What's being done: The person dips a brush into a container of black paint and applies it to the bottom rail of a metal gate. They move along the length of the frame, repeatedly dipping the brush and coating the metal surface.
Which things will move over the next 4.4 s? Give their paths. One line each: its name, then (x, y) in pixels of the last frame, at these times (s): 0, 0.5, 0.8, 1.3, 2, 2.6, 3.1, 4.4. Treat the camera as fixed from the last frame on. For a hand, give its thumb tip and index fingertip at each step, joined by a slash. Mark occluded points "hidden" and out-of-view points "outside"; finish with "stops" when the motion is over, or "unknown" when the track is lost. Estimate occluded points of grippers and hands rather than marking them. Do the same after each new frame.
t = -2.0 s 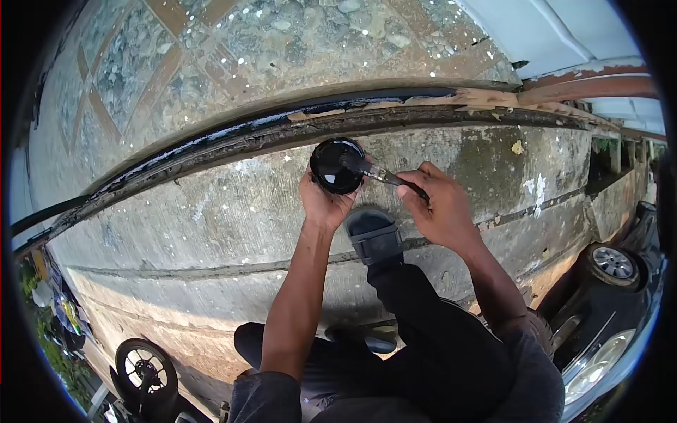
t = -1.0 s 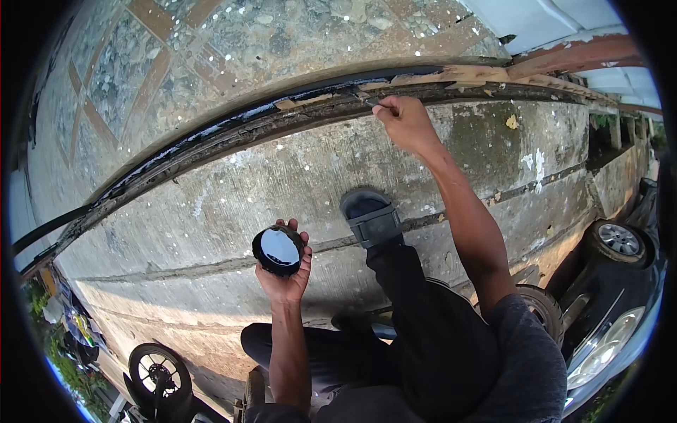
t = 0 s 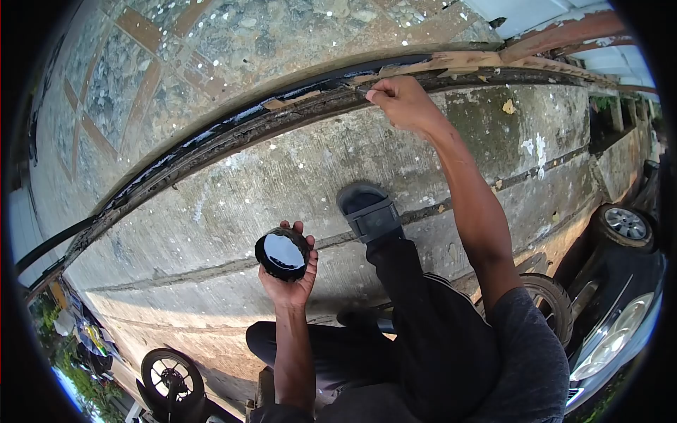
black round paint container: (284, 254) (284, 254) (287, 254) (291, 247) (287, 246) (298, 246) (306, 243) (293, 250)
paintbrush with dark gold-tipped handle: (366, 91) (366, 86) (365, 86) (353, 103) (370, 95) (416, 101) (414, 82) (384, 93)
left hand: (267, 244)/(284, 223) (263, 244)/(284, 224) (267, 242)/(288, 222) (272, 235)/(292, 215) (267, 234)/(291, 214) (279, 234)/(303, 214) (286, 232)/(311, 211) (270, 236)/(296, 217)
right hand: (369, 97)/(373, 105) (385, 100)/(387, 95) (380, 99)/(383, 91) (367, 110)/(370, 111) (384, 113)/(384, 104) (421, 109)/(421, 119) (426, 94)/(430, 90) (399, 115)/(395, 106)

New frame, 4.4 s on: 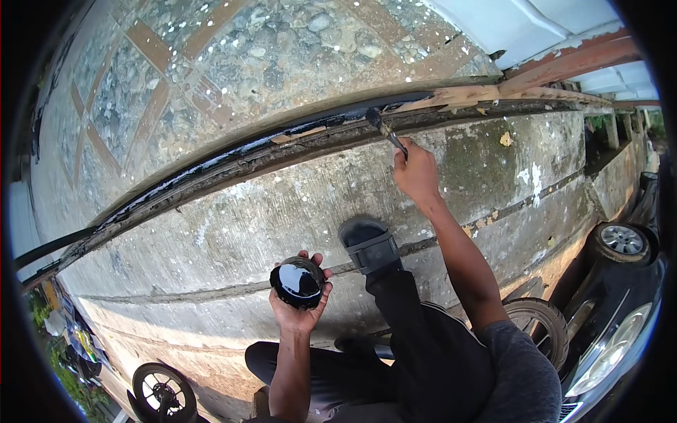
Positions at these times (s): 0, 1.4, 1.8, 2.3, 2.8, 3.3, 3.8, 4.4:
black round paint container: (298, 282) (246, 323) (230, 356) (232, 357) (231, 350) (231, 332) (229, 312) (231, 311)
paintbrush with dark gold-tipped handle: (387, 132) (342, 172) (434, 208) (258, 184) (245, 174) (245, 161) (257, 178) (268, 183)
left hand: (276, 269)/(301, 251) (222, 315)/(241, 295) (214, 353)/(221, 339) (215, 354)/(223, 333) (212, 348)/(219, 326) (211, 331)/(219, 304) (208, 310)/(219, 283) (210, 310)/(221, 281)
right hand: (401, 154)/(398, 144) (348, 178)/(340, 162) (445, 212)/(437, 187) (257, 188)/(251, 181) (245, 177)/(240, 171) (241, 165)/(237, 157) (255, 183)/(245, 169) (268, 187)/(260, 175)

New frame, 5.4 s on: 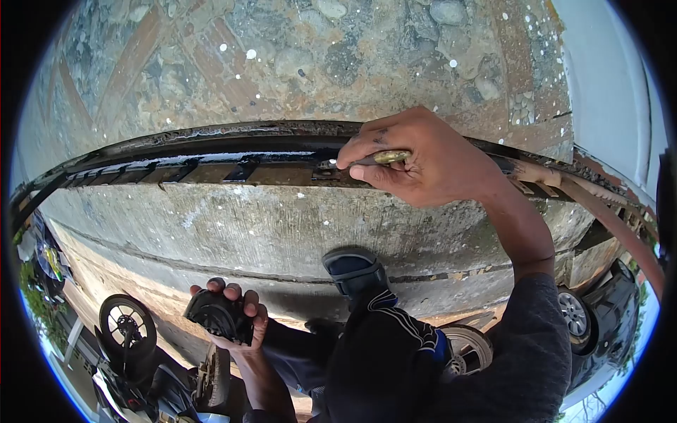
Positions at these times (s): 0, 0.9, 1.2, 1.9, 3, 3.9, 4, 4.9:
black round paint container: (220, 315) (210, 290) (208, 297) (218, 343) (249, 343) (263, 272) (267, 272) (281, 278)
paintbrush with dark gold-tipped handle: (362, 162) (372, 123) (262, 144) (319, 134) (468, 161) (469, 149) (472, 145) (472, 137)
left hand: (195, 292)/(211, 285) (186, 262)/(202, 253) (184, 268)/(200, 260) (198, 328)/(205, 320) (230, 339)/(238, 314) (228, 240)/(267, 231) (230, 239)/(271, 232) (244, 244)/(287, 240)
right hand: (364, 166)/(353, 160) (375, 143)/(362, 126) (279, 149)/(263, 144) (311, 143)/(310, 138) (465, 166)/(457, 155) (467, 153)/(458, 151) (465, 153)/(456, 150) (479, 130)/(471, 137)

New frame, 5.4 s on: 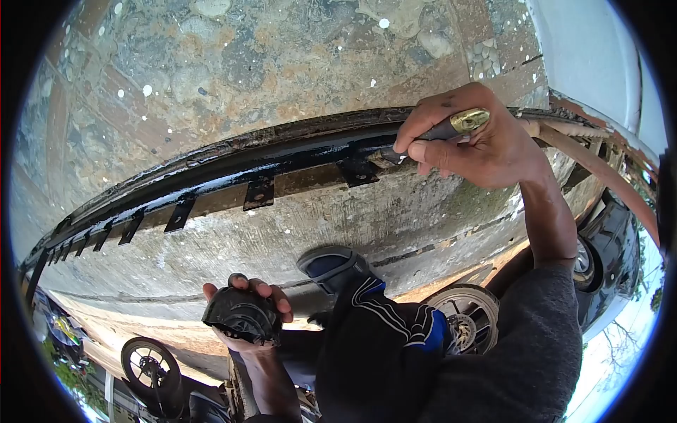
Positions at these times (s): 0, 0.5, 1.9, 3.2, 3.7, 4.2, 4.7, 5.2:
black round paint container: (242, 315) (244, 312) (241, 361) (247, 350) (239, 336) (238, 322) (254, 367) (256, 368)
paintbrush with dark gold-tipped handle: (423, 141) (434, 160) (280, 231) (254, 405) (270, 398) (315, 361) (311, 287) (285, 264)
left hand: (202, 287)/(235, 281) (206, 284)/(237, 277) (220, 355)/(225, 338) (224, 351)/(232, 344) (218, 336)/(224, 331) (215, 324)/(224, 313) (239, 369)/(241, 355) (241, 369)/(242, 358)
right hand: (418, 145)/(405, 144) (429, 176)/(414, 167) (272, 242)/(275, 233) (256, 406)/(250, 401) (285, 397)/(268, 401) (322, 349)/(302, 370) (316, 284)/(298, 289) (291, 264)/(273, 265)

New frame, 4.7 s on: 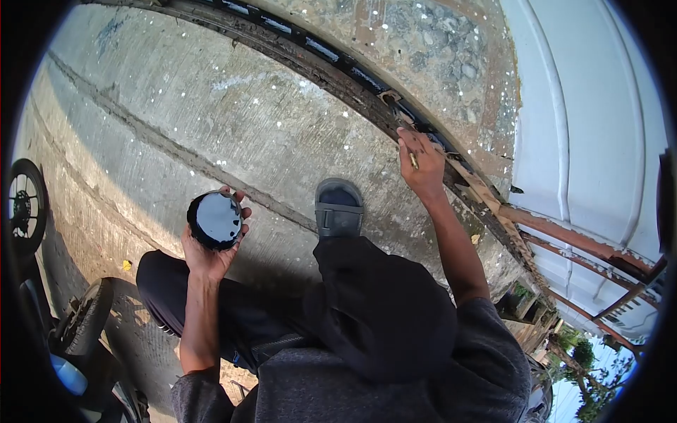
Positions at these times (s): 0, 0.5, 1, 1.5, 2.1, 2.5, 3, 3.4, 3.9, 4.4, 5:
paintbrush with dark gold-tipped handle: (405, 135) (391, 121) (397, 134) (399, 125) (403, 134) (401, 122) (386, 125) (393, 129) (405, 135) (400, 123) (393, 125)
right hand: (401, 142)/(400, 128) (387, 129)/(383, 118) (392, 134)/(391, 124) (396, 132)/(394, 125) (398, 134)/(396, 125) (402, 122)/(401, 114) (382, 124)/(382, 116) (389, 126)/(390, 119) (402, 137)/(400, 131) (398, 120)/(400, 114) (391, 125)/(393, 117)

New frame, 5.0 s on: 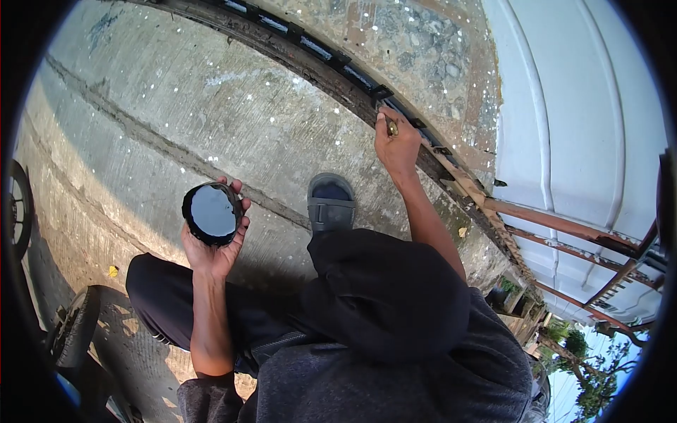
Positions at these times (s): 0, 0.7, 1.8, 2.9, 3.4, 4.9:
black round paint container: (213, 214) (168, 247) (141, 254) (148, 237) (151, 233) (156, 225)
paintbrush with dark gold-tipped handle: (386, 117) (329, 93) (308, 83) (333, 95) (394, 123) (399, 122)
left hand: (196, 199)/(223, 178) (147, 233)/(171, 206) (120, 242)/(141, 210) (128, 227)/(152, 196) (130, 222)/(154, 190) (138, 214)/(163, 185)
right hand: (384, 117)/(386, 110) (325, 91)/(324, 82) (307, 87)/(308, 80) (331, 100)/(331, 90) (388, 128)/(389, 118) (401, 120)/(397, 117)

